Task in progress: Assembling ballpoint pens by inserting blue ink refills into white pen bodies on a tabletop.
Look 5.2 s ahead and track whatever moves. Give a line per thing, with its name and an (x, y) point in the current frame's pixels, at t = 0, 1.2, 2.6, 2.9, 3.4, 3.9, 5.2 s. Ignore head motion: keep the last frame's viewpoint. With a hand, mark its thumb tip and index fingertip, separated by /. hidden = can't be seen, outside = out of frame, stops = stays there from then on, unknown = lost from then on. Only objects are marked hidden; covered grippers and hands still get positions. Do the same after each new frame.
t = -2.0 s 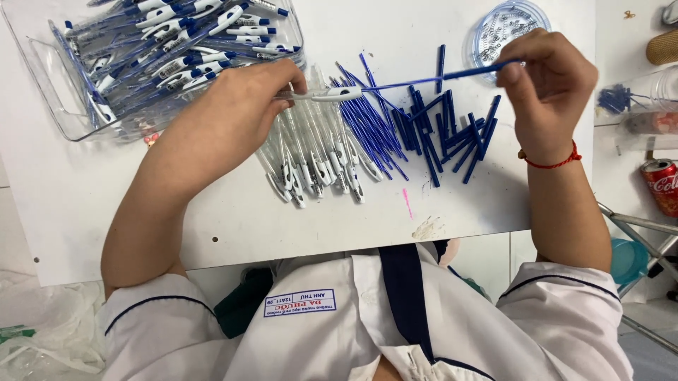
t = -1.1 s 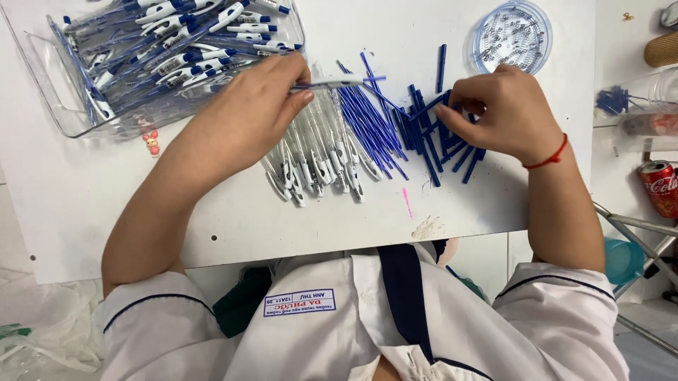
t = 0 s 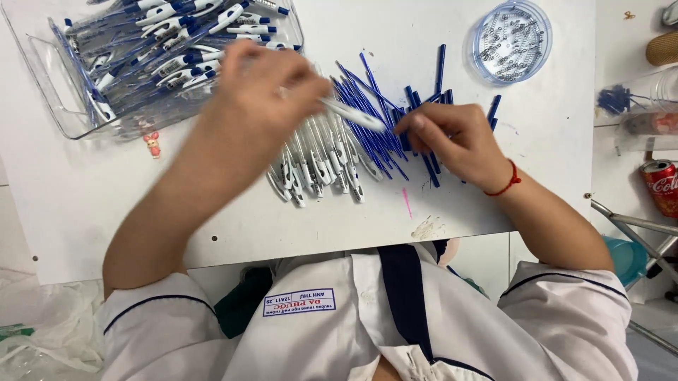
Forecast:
clear pen barrel with white clip: hidden hidden hidden hidden (401, 137) (370, 126) (365, 115)
left hand: (313, 102)/(325, 90) (285, 107)/(312, 110) unknown
right hand: (412, 120)/(400, 133) (451, 229)/(465, 213) (469, 66)/(481, 84) (407, 142)/(407, 103) (407, 148)/(402, 150) (422, 125)/(422, 120) (441, 105)/(438, 113)

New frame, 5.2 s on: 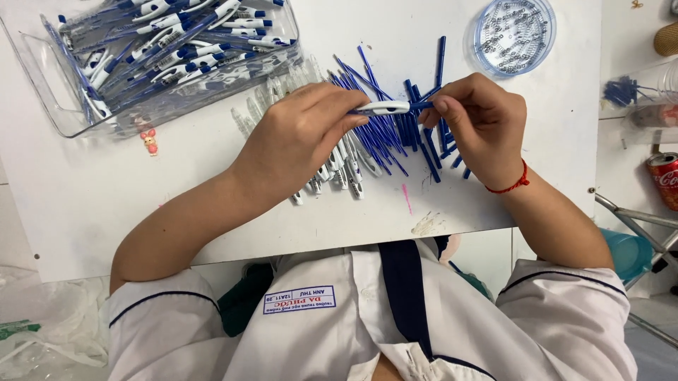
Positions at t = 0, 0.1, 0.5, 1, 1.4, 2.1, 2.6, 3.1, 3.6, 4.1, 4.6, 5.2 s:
clear pen barrel with white clip: (362, 109) (363, 109) (368, 109) (359, 107) (366, 106) (366, 106) (365, 112) (365, 106) (337, 76) (351, 101) (294, 66) (383, 147)
dark blue pen plunger tube: (420, 106) (420, 105) (419, 107) (418, 104) (419, 105) (418, 107) (421, 112) (424, 103) (440, 112) hidden hidden hidden
thin blue ink refill: hidden hidden hidden hidden hidden hidden hidden hidden (380, 73) (393, 109) (404, 69) hidden
left hand: (363, 121)/(365, 102) (367, 123)/(367, 102) (368, 119)/(370, 103) (362, 117)/(360, 101) (365, 105)/(366, 99) (366, 104)/(365, 100) (376, 114)/(367, 99) (358, 101)/(365, 96) (344, 80)/(335, 64) (359, 105)/(352, 91) (309, 70)/(289, 54) (389, 147)/(375, 147)
right hand: (440, 97)/(437, 106) (439, 96)/(437, 107) (423, 110)/(425, 105) (432, 110)/(438, 98) (429, 109)/(427, 106) (429, 113)/(434, 105) (438, 106)/(436, 114) (449, 92)/(440, 111) (466, 101)/(461, 102) (420, 119)/(412, 128) (430, 94)/(432, 110) (414, 119)/(368, 128)

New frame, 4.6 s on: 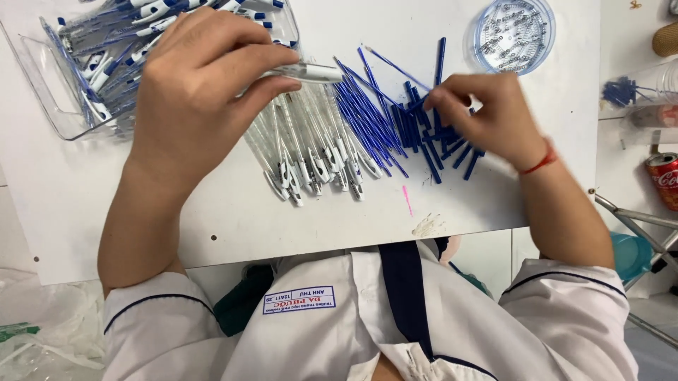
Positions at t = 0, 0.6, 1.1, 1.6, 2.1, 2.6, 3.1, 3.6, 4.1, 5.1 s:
clear pen barrel with white clip: (292, 71) (382, 151) (331, 133) hidden hidden hidden hidden hidden hidden hidden
clear pen barrel with white clip: hidden hidden hidden hidden hidden hidden (379, 120) (378, 126) (326, 73) (369, 135)
dark blue pen plunger tube: hidden hidden hidden hidden hidden hidden (434, 124) (454, 98) (473, 73) hidden
thin blue ink refill: hidden hidden hidden hidden hidden hidden hidden hidden (352, 71) (394, 156)
left hand: (307, 75)/(288, 58) (388, 151)/(374, 151) (320, 151)/(325, 151) (265, 81)/(265, 69) (190, 34)/(183, 13) unknown
right hand: (428, 98)/(431, 113) (413, 123)/(367, 131) (520, 28)/(477, 63) (523, 11)/(493, 20) (511, 14)/(489, 17) (504, 25)/(484, 24) (429, 126)/(424, 117) (431, 122)/(426, 145) (502, 65)/(515, 98) (398, 121)/(384, 156)

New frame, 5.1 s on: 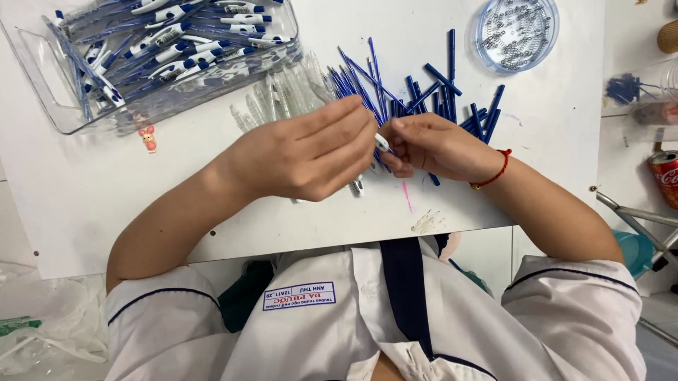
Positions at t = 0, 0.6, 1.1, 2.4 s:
clear pen barrel with white clip: (366, 131) (287, 76) (332, 106) (353, 88)
thin blue ink refill: (392, 152) (379, 96) (367, 107) (388, 70)
left hand: (372, 141)/(373, 133) (253, 41)/(256, 57) (337, 126)/(331, 89) (318, 91)/(346, 75)
right hand: (396, 117)/(382, 152) (399, 111)/(404, 135) (397, 113)/(390, 133) (526, 28)/(522, 5)

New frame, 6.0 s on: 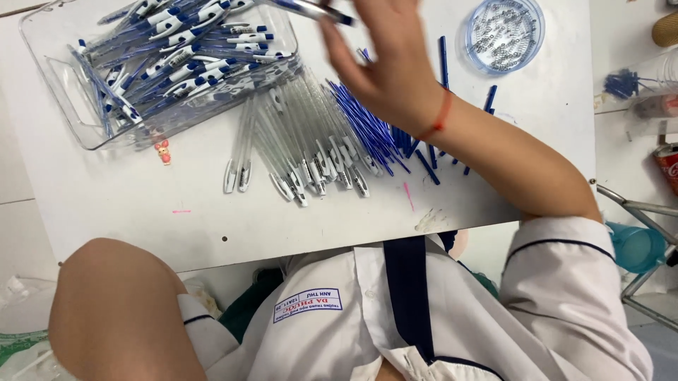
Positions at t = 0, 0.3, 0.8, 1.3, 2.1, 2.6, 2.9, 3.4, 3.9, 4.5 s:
clear pen barrel with white clip: hidden (329, 109) (342, 129) (353, 133) (316, 97) (337, 120) (300, 138) (316, 116) (342, 87) (342, 87)
dark blue pen plunger tube: hidden (404, 105) (406, 117) (427, 111) (457, 103) hidden hidden hidden hidden hidden
thin blue ink refill: hidden hidden hidden hidden (364, 77) (371, 113) (426, 97) (370, 127) hidden hidden
left hand: (250, 196)/(232, 189) (299, 169)/(282, 161) (303, 143)/(292, 131) (315, 140)/(307, 138) (273, 115)/(266, 112) (293, 126)/(289, 121) (259, 125)/(259, 117) (292, 125)/(298, 101) (298, 132)/(294, 128) (359, 197)/(339, 187)

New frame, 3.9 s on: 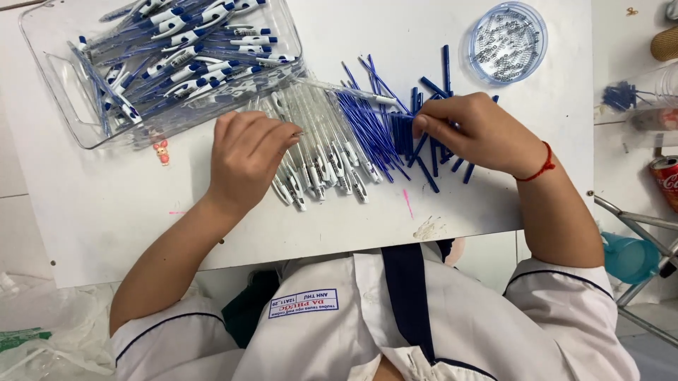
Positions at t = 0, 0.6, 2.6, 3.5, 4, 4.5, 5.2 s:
clear pen barrel with white clip: hidden hidden hidden (361, 124) (364, 136) (326, 99) (355, 143)
thin blue ink refill: hidden hidden hidden hidden hidden (343, 93) (387, 163)
left hand: (300, 134)/(296, 130) (360, 201)/(340, 191) (225, 16)/outside (349, 134)/(353, 123) (352, 144)/(352, 133) (317, 113)/(312, 102) (347, 123)/(356, 128)
right hand: (414, 126)/(410, 132) (351, 193)/(343, 184) (460, 64)/(461, 53) (419, 107)/(407, 128) (415, 113)/(422, 151) (495, 69)/(536, 92) (393, 116)/(358, 161)

